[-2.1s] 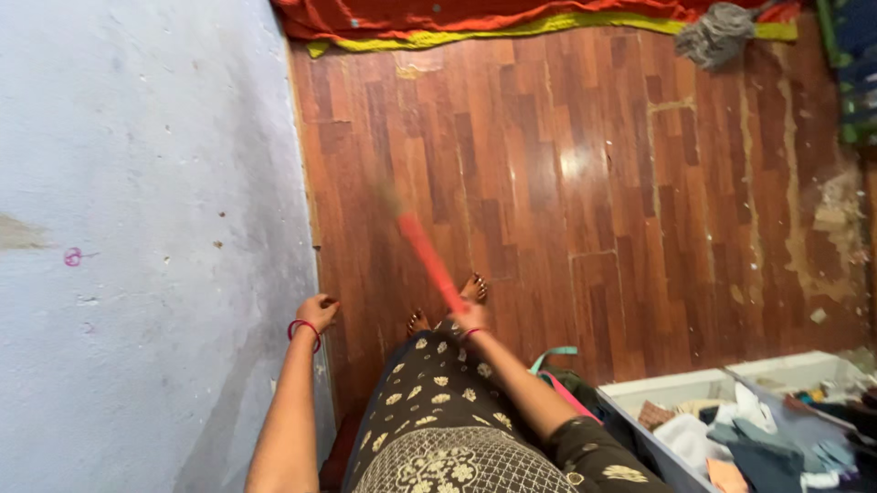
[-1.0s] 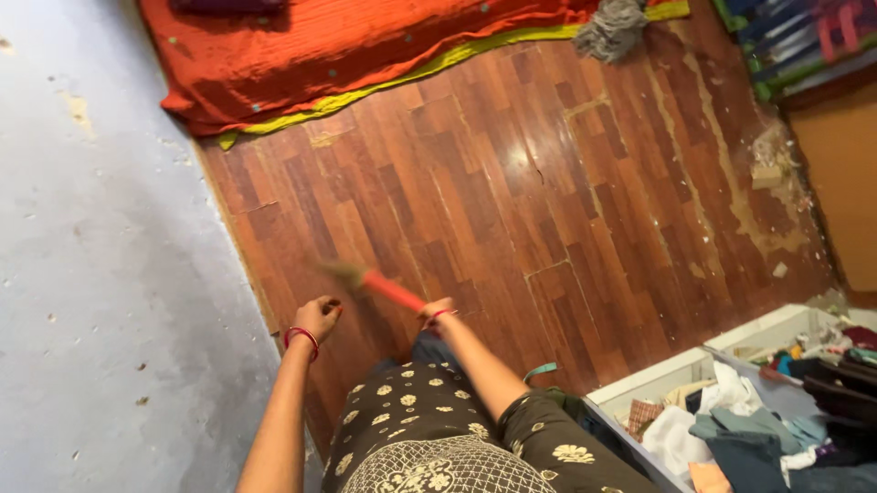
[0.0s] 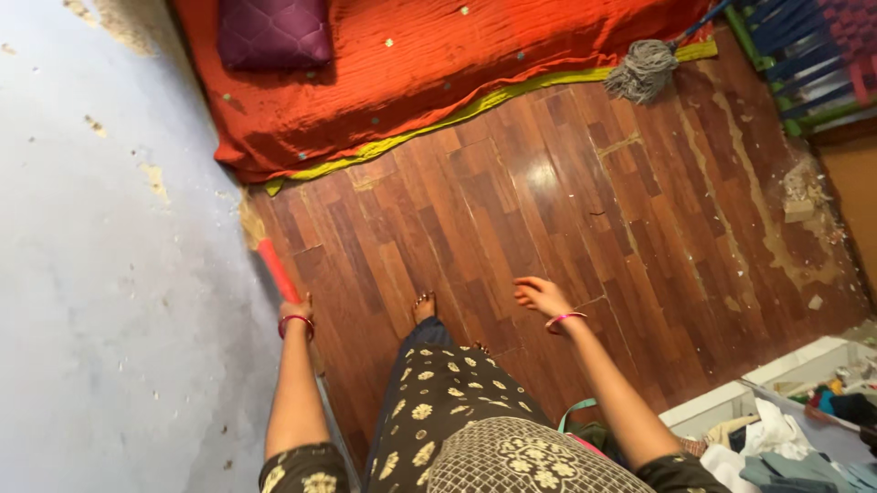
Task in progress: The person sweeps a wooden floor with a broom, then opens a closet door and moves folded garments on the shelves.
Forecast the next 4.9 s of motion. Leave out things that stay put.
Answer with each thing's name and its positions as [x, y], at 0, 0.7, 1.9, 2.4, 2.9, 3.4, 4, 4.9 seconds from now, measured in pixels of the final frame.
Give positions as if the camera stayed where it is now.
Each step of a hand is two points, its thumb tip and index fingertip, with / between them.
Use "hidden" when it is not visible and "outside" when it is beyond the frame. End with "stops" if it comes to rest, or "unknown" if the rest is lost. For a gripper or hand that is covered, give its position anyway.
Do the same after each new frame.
short broom with red handle: [269, 255] [493, 182] [607, 302] [735, 258] [722, 318] [619, 259] [703, 204] [598, 129]
left hand: [319, 285]/[312, 306] [450, 248]/[443, 236] [663, 341]/[651, 336] [604, 312]/[595, 309] [599, 294]/[592, 293] [588, 270]/[581, 269] [535, 186]/[529, 187] [526, 143]/[519, 147]
right hand: [517, 285]/[511, 282] [574, 286]/[565, 282] [626, 326]/[622, 331] [690, 317]/[687, 321] [710, 349]/[718, 357] [630, 319]/[634, 315] [655, 252]/[661, 252] [610, 182]/[612, 177]

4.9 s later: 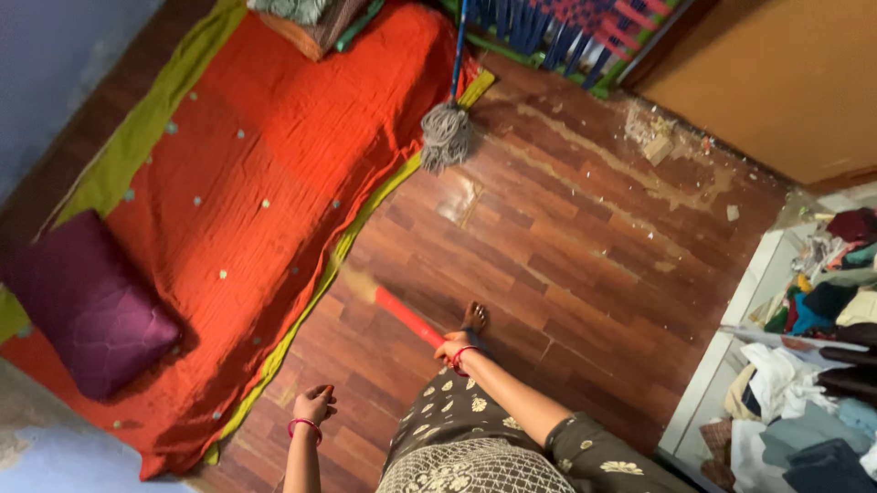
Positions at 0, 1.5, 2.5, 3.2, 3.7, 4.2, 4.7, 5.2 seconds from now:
short broom with red handle: [393, 305] [560, 9] [567, 42] [504, 144] [314, 375] [242, 474] outside outside
string mop with blue and wooden handle: [459, 55] outside outside [257, 242] outside outside outside outside
left hand: [334, 379]/[335, 378] outside outside outside/[71, 281] outside outside outside outside
right hand: [432, 348]/[437, 330] [580, 41]/[576, 34] [611, 53]/[597, 50] [524, 126]/[511, 126] [328, 346]/[317, 349] [246, 448]/[243, 447] outside outside

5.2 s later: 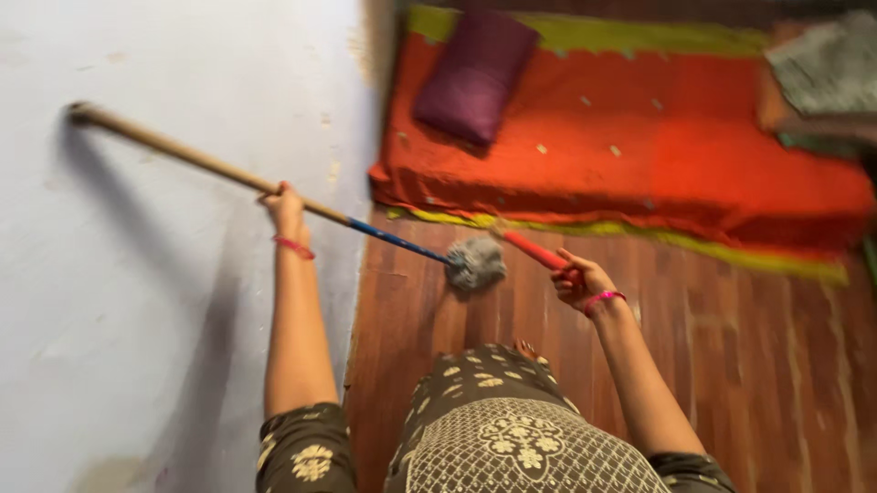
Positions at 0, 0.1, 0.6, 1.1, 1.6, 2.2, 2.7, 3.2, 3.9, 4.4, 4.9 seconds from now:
short broom with red handle: [532, 249] [546, 252] [590, 287] [626, 363] [690, 368] [786, 364] [808, 358] [742, 276] [793, 295] [853, 304] outside
string mop with blue and wooden handle: [343, 219] [344, 216] [468, 266] stops
left hand: [283, 176]/[268, 183] [301, 185]/[282, 194] [471, 250]/[474, 251] [549, 284]/[551, 287] [646, 324]/[644, 330] [665, 293]/[661, 299] [679, 226]/[676, 233] [687, 184]/[684, 191] [776, 193]/[773, 200] [829, 220]/[827, 227] outside
right hand: [565, 264]/[556, 251] [570, 286]/[564, 278] [589, 386]/[596, 371] [629, 395]/[627, 401] [683, 431]/[688, 434] [741, 409]/[748, 415] [758, 378]/[759, 381] [736, 307]/[734, 311] [802, 320]/[798, 323] [840, 351]/[832, 352] outside

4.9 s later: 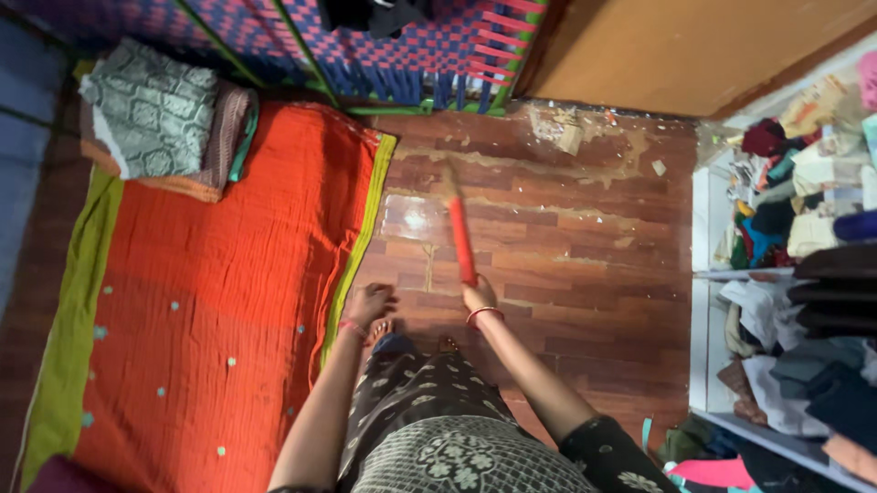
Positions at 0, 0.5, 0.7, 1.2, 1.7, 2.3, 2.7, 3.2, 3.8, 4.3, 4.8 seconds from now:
short broom with red handle: [459, 226] [393, 171] [367, 120] [444, 124] [458, 185] [423, 239] [489, 190] [478, 199] [509, 327] [599, 324] [628, 290]
left hand: [391, 283]/[393, 285] [390, 227]/[382, 210] [370, 174]/[363, 166] [416, 165]/[415, 167] [438, 206]/[436, 210] [416, 231]/[413, 227] [428, 241]/[422, 243] [434, 223]/[433, 221] [478, 306]/[477, 303] [545, 356]/[543, 351] [607, 327]/[603, 322]
right hand: [462, 279]/[463, 273] [457, 249]/[454, 239] [475, 258]/[471, 251] [487, 294]/[480, 289] [486, 310]/[484, 303] [489, 355]/[488, 346] [483, 351]/[483, 342] [502, 373]/[499, 363] [584, 408]/[579, 395] [651, 481]/[643, 465] outside/[698, 483]

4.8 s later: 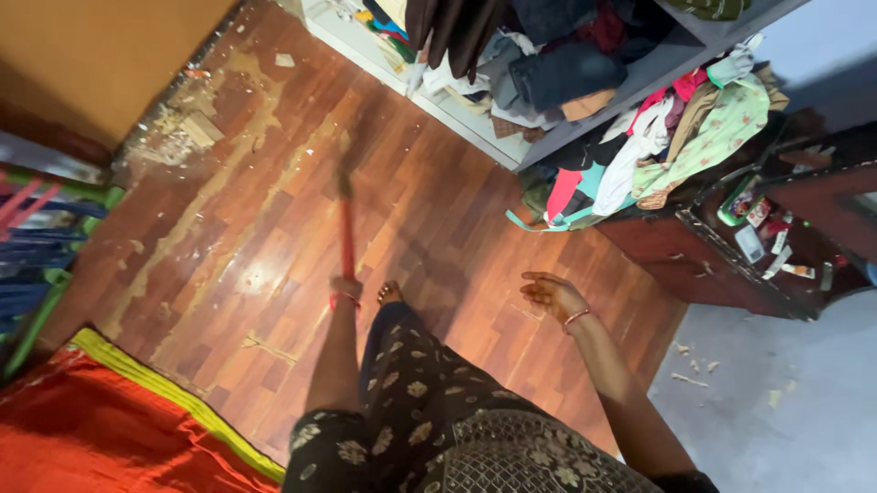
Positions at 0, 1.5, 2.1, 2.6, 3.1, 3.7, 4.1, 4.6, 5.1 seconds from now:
short broom with red handle: [345, 219] [458, 172] [473, 159] [328, 106] [396, 115] [406, 99] [313, 31] [362, 61] outside
left hand: [372, 260]/[367, 259] [462, 201]/[454, 205] [464, 195]/[446, 191] [376, 163]/[371, 168] [395, 122]/[391, 126] [393, 124]/[387, 128] [340, 64]/[335, 72] [361, 73]/[359, 98] [297, 27]/[297, 39]
right hand: [537, 281]/[526, 276] [600, 126]/[586, 129] [565, 97]/[552, 103] [506, 76]/[493, 82] [445, 44]/[435, 46] outside outside outside outside

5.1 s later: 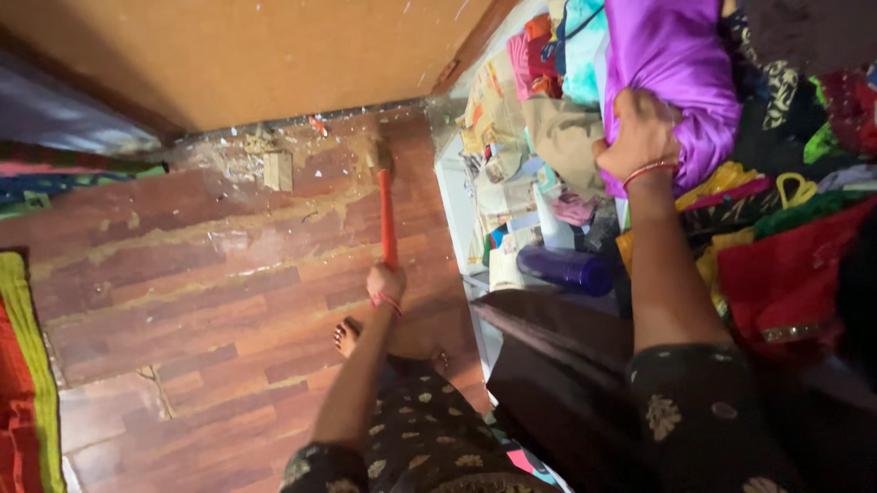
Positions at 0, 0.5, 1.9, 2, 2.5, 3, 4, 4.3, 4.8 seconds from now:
short broom with red handle: [386, 203] [419, 159] [430, 190] [439, 202] [421, 218] [423, 207] [400, 185] [428, 183] [427, 217]
left hand: [397, 264]/[389, 265] [421, 210]/[419, 224] [434, 267]/[426, 268] [424, 272]/[412, 269] [411, 278]/[400, 276] [416, 270]/[405, 271] [444, 247]/[438, 252] [426, 244]/[422, 254] [416, 297]/[407, 294]

